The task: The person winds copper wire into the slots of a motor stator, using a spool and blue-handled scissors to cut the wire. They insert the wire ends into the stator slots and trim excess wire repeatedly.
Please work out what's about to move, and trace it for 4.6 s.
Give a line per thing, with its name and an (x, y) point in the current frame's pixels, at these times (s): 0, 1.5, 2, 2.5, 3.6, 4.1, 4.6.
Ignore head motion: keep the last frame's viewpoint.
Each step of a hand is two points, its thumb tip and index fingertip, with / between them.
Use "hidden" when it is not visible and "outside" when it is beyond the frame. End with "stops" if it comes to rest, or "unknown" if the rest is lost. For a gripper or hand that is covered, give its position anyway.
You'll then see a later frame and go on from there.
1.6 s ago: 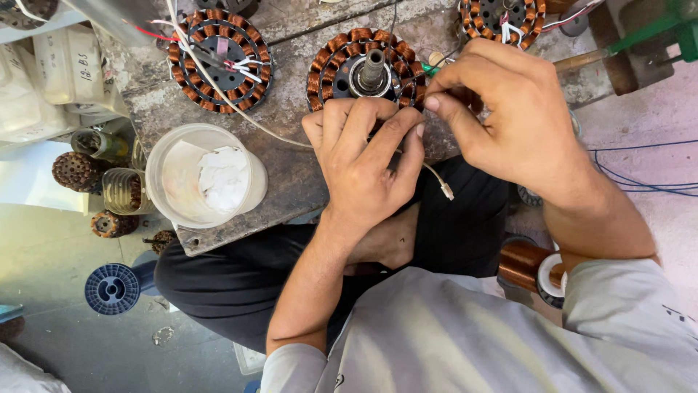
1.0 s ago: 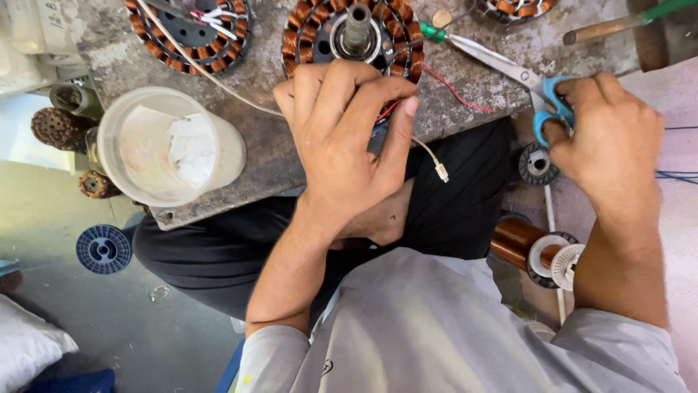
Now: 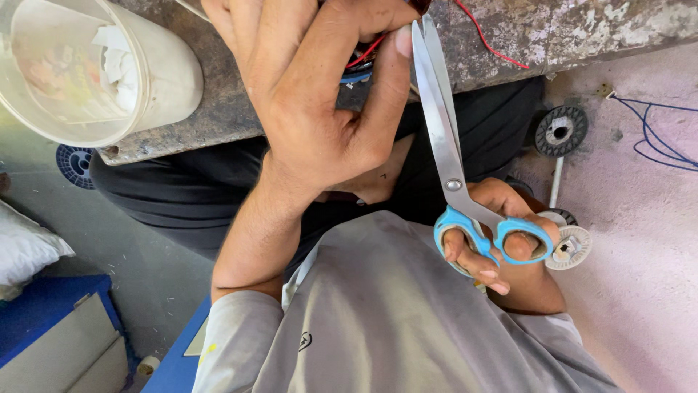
blue-handled scissors: (458, 186) (562, 15) stops
red lead wire: (482, 38) (450, 36) (480, 49) outside outside (246, 268) (316, 200)
red lead wire: (368, 52) (344, 78) (338, 57) outside outside stops
left hand: (388, 42)/(400, 14) (341, 119)/(283, 94) (369, 59)/(360, 52) outside (271, 183)/(237, 189) (315, 237)/(308, 234) (342, 209)/(332, 205)
right hand: (529, 248)/(453, 253) (472, 63)/(483, 48) (518, 77)/(519, 66) outside outside (348, 214)/(345, 212) (364, 181)/(367, 180)

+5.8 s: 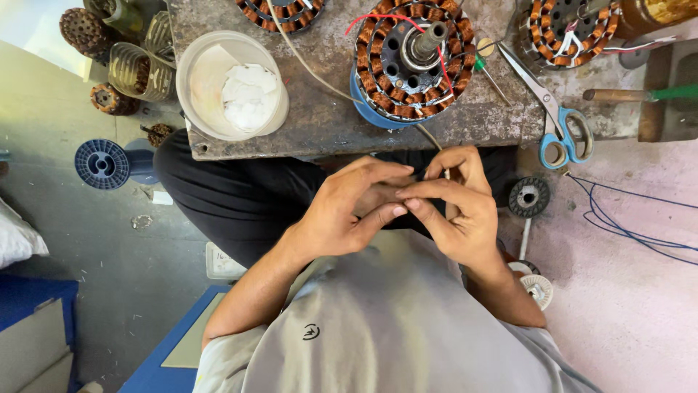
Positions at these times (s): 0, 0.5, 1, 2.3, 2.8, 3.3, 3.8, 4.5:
red lead wire: hidden (369, 159) hidden hidden (323, 121) (315, 119) (309, 115) (379, 100)
left hand: (405, 209)/(407, 170) (402, 146)/(400, 132) (439, 96)/(443, 83) (434, 109)/(431, 96) (420, 105)/(417, 95) (415, 101)/(410, 91) (408, 103)/(401, 90) (398, 104)/(388, 89)
right hand: (406, 201)/(407, 190) (450, 136)/(464, 127) (475, 111)/(473, 98) (463, 73)/(465, 71) (451, 127)/(439, 113) (463, 129)/(437, 101) (440, 131)/(427, 107) (420, 101)/(421, 95)

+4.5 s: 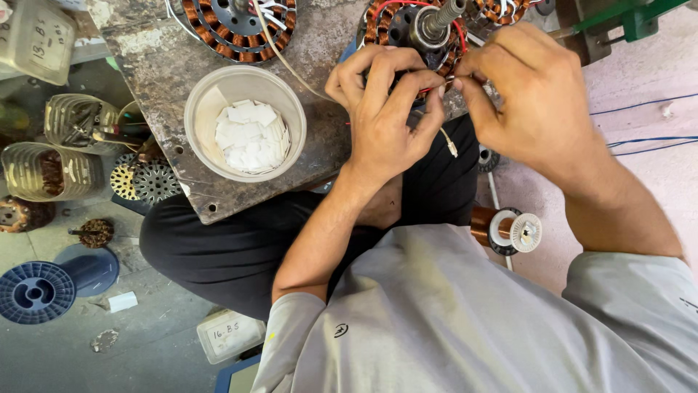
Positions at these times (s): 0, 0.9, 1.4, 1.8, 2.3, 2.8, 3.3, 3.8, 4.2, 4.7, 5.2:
right hand: (464, 82)/(471, 75) (457, 82)/(460, 74) (458, 84)/(462, 79) (454, 97)/(458, 87) (455, 95)/(461, 90) (452, 95)/(460, 86) (460, 99)/(467, 92) (457, 96)/(465, 87) (463, 72)/(469, 66) (460, 75)/(468, 70) (461, 79)/(471, 73)

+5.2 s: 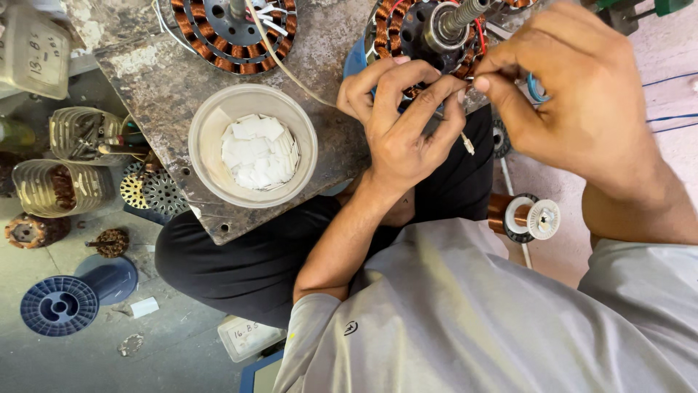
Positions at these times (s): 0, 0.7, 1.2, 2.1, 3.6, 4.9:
blue-handled scissors: (534, 83) (534, 83) (534, 83) (534, 83) (488, 168) (493, 164)
red lead wire: hidden hidden hidden hidden (434, 112) (448, 106)
left hand: (458, 94)/(457, 82) (461, 94)/(459, 80) (462, 97)/(463, 85) (464, 94)/(466, 88) (469, 90)/(468, 82) (473, 94)/(474, 86)
right hand: (484, 81)/(497, 76) (485, 84)/(492, 76) (489, 74)/(495, 63) (514, 60)/(524, 46) (550, 192)/(495, 202) (554, 190)/(503, 197)

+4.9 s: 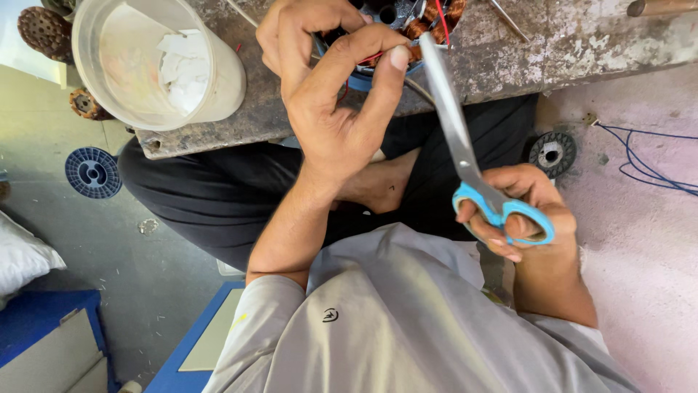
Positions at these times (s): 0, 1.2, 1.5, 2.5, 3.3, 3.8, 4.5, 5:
blue-handled scissors: (469, 169) (573, 59) (608, 22) stops
red lead wire: (365, 63) (364, 67) (370, 76) (355, 94) stops
red lead wire: outside outside outside outside (364, 58) (458, 79) (512, 91) (491, 74)
left hand: (403, 55)/(398, 43) (368, 97)/(312, 46) (351, 110)/(331, 86) outside outside (188, 66)/(200, 36) (437, 83)/(433, 16) (490, 6)/outside
right hand: (523, 225)/(468, 213) outside outside (447, 30)/outside (413, 77)/(423, 49) (443, 134)/(475, 96) (579, 69)/(607, 52) (595, 59)/(630, 52)

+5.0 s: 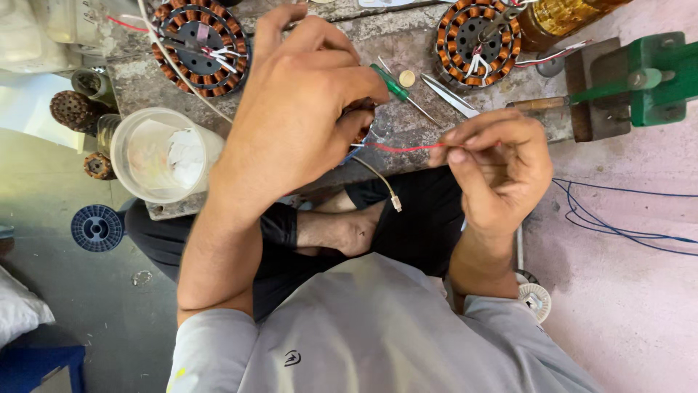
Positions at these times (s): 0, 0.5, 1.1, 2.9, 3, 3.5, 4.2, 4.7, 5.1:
blue-handled scissors: (464, 107) (464, 107) (464, 107) (464, 107) (464, 107) (464, 107) (464, 107) (486, 161) (405, 255)
red lead wire: (409, 148) (411, 125) (411, 125) (411, 125) (411, 125) (411, 125) (411, 125) (411, 125) hidden
thin black wire: (262, 81) (224, 106) hidden hidden hidden (255, 155) (255, 155) (255, 155) hidden
small white insulating sleeve: hidden hidden hidden hidden (442, 115) (390, 217) (399, 212) (396, 204) (397, 234)
left hand: (372, 116)/(382, 91) (262, 108)/(205, 94) (255, 113)/(246, 101) (350, 265)/(346, 252) (352, 262)/(346, 246) (384, 224)/(383, 213) (395, 218)/(394, 208) (392, 206)/(391, 199) (388, 234)/(392, 229)
right hand: (458, 143)/(477, 140) (436, 37)/(442, 34) (428, 123)/(437, 119) (454, 130)/(467, 122) (449, 162)/(462, 154) (397, 221)/(401, 215) (458, 173)/(464, 158) (500, 202)/(513, 183) (405, 296)/(415, 261)

